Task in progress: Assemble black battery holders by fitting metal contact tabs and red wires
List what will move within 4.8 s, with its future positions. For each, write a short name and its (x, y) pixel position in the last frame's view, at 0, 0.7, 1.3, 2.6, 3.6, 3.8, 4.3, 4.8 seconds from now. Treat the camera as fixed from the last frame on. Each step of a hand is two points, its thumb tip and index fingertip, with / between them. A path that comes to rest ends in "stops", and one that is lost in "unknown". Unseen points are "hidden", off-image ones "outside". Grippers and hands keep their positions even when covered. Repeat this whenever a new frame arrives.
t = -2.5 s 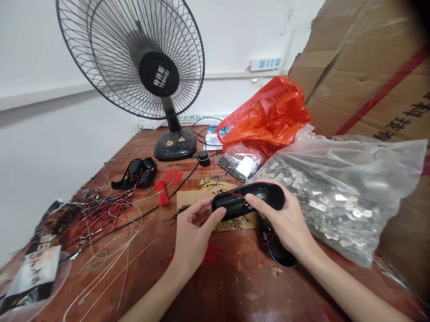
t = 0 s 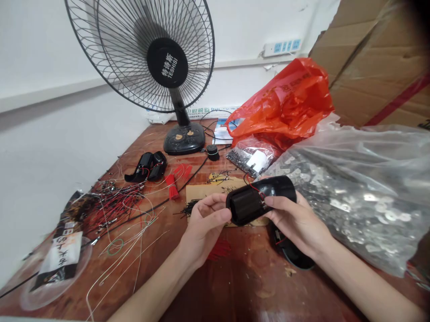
left hand: (229, 212)/(231, 201) (229, 203)/(225, 193) (232, 201)/(227, 193) (231, 199)/(229, 192) (232, 201)/(234, 196) (234, 203)/(233, 197) (235, 208)/(229, 198) (237, 213)/(229, 200)

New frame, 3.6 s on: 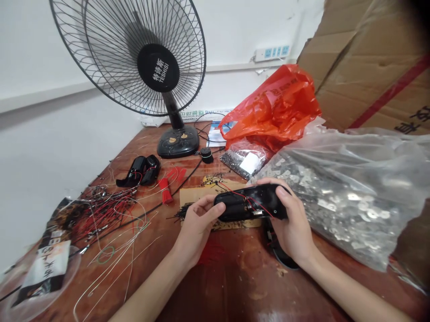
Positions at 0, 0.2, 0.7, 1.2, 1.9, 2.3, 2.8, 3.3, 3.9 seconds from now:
black battery holder with red wire: (251, 202) (253, 202) (254, 203) (254, 205) (242, 207) (249, 213) (244, 217) (244, 220) (243, 224)
left hand: (224, 204)/(226, 200) (226, 206)/(224, 200) (226, 212)/(221, 202) (228, 217)/(220, 204) (226, 218)/(220, 220) (210, 208)/(209, 187) (206, 207)/(224, 223) (212, 211)/(225, 225) (212, 209)/(224, 224)
right hand: (276, 188)/(261, 184) (266, 198)/(261, 184) (258, 209)/(263, 186) (258, 214)/(261, 188) (258, 205)/(250, 190) (250, 228)/(263, 201) (249, 233)/(248, 202) (252, 233)/(247, 208) (251, 235)/(245, 217)

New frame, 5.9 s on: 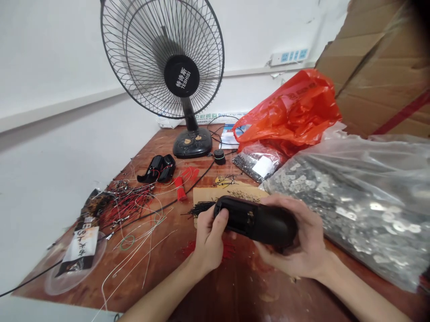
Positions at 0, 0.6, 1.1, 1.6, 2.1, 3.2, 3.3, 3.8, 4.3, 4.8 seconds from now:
black battery holder with red wire: (256, 222) (257, 222) (256, 222) (255, 216) (269, 226) (159, 165) stops
black battery holder with red wire: (306, 256) (306, 256) (306, 256) (306, 256) (306, 256) (306, 256) (306, 256) (303, 242) (295, 251) (257, 211)
left hand: (225, 209)/(236, 221) (223, 212)/(235, 225) (226, 211)/(234, 225) (228, 207)/(234, 223) (244, 217)/(254, 219) (150, 172)/(153, 157) (154, 172)/(153, 153) (244, 235)/(265, 212) (286, 259)/(284, 218) (258, 221)/(246, 194)
right hand: (261, 238)/(279, 200) (261, 238)/(278, 202) (261, 239)/(273, 208) (261, 231)/(260, 201) (268, 240)/(260, 203) (353, 220)/(349, 201) (353, 216)/(350, 198) (297, 255)/(297, 238) (303, 266)/(301, 265) (285, 229)/(287, 187)

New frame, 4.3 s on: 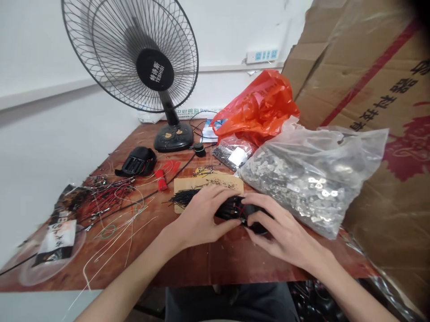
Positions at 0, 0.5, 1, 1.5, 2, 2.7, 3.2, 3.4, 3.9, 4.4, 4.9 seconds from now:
black battery holder with red wire: (241, 211) (213, 184) (213, 176) (218, 184) (217, 195) (202, 175) (201, 176) (199, 175) (197, 173) stops
left hand: (241, 223)/(242, 193) (220, 196)/(213, 177) (214, 190)/(208, 180) (219, 207)/(215, 189) (213, 191)/(227, 194) (209, 185)/(204, 174) (208, 184)/(201, 176) (205, 185)/(200, 175) (202, 184)/(196, 174) (200, 185)/(196, 174) (197, 183)/(200, 175)
right hand: (255, 227)/(251, 225) (236, 198)/(237, 165) (238, 185)/(236, 165) (235, 193)/(233, 171) (240, 195)/(232, 174) (301, 134)/(299, 138) (298, 144)/(297, 149) (302, 143)/(297, 146) (307, 145)/(302, 148) (306, 137)/(303, 137) (246, 136)/(242, 126)

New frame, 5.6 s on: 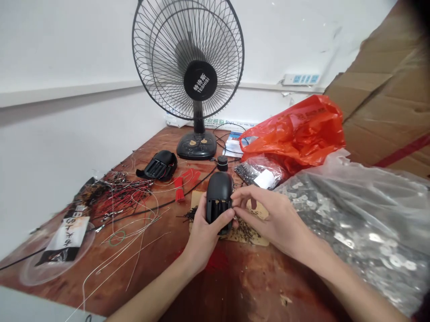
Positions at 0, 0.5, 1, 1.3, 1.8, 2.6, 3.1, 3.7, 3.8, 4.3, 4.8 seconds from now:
black battery holder with red wire: (219, 201) (220, 202) (223, 205) (223, 205) (215, 198) (212, 196) (217, 199) (220, 198) (220, 196) (206, 187) (229, 185)
small metal contact tab: (235, 210) (232, 211) (233, 217) (235, 219) (235, 220) (238, 223) (237, 218) (239, 203) (243, 192) hidden hidden
left hand: (234, 210)/(224, 195) (237, 214)/(228, 198) (236, 218)/(233, 201) (226, 216)/(230, 202) (223, 222)/(218, 190) (234, 224)/(218, 187) (232, 223)/(225, 191) (228, 222)/(227, 191) (232, 221)/(225, 187) (230, 213)/(215, 186) (207, 200)/(219, 201)
right hand: (240, 210)/(234, 199) (241, 224)/(236, 209) (240, 227)/(232, 214) (240, 226)/(231, 214) (241, 224)/(233, 212) (244, 228)/(236, 216) (245, 222)/(238, 215) (252, 209)/(242, 202) (250, 200)/(241, 195) (232, 202)/(236, 191) (258, 189)/(262, 175)

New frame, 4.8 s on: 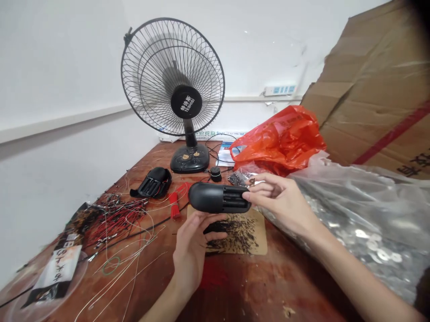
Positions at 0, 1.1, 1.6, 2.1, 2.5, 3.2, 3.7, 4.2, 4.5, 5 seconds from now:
black battery holder with red wire: (219, 199) (237, 267) (234, 261) (231, 252) (234, 254) (236, 256) (234, 254) (232, 256) (231, 266) (226, 262)
small metal contact tab: hidden hidden hidden hidden (238, 209) (230, 217) (232, 219) (229, 219) (225, 224) hidden
left hand: (199, 216)/(211, 215) (248, 273)/(252, 250) (247, 261)/(250, 238) (242, 248)/(244, 228) (241, 256)/(246, 224) (245, 265)/(247, 225) (245, 263)/(243, 220) (242, 257)/(240, 218) (222, 226)/(235, 221) (218, 221)/(230, 227)
right hand: (245, 200)/(249, 185) (244, 204)/(242, 210) (240, 204)/(238, 212) (244, 210)/(241, 205) (246, 212)/(242, 210) (240, 218)/(237, 218) (240, 220)/(237, 219) (240, 221)/(234, 221) (234, 226)/(228, 229) (228, 223)/(225, 218)

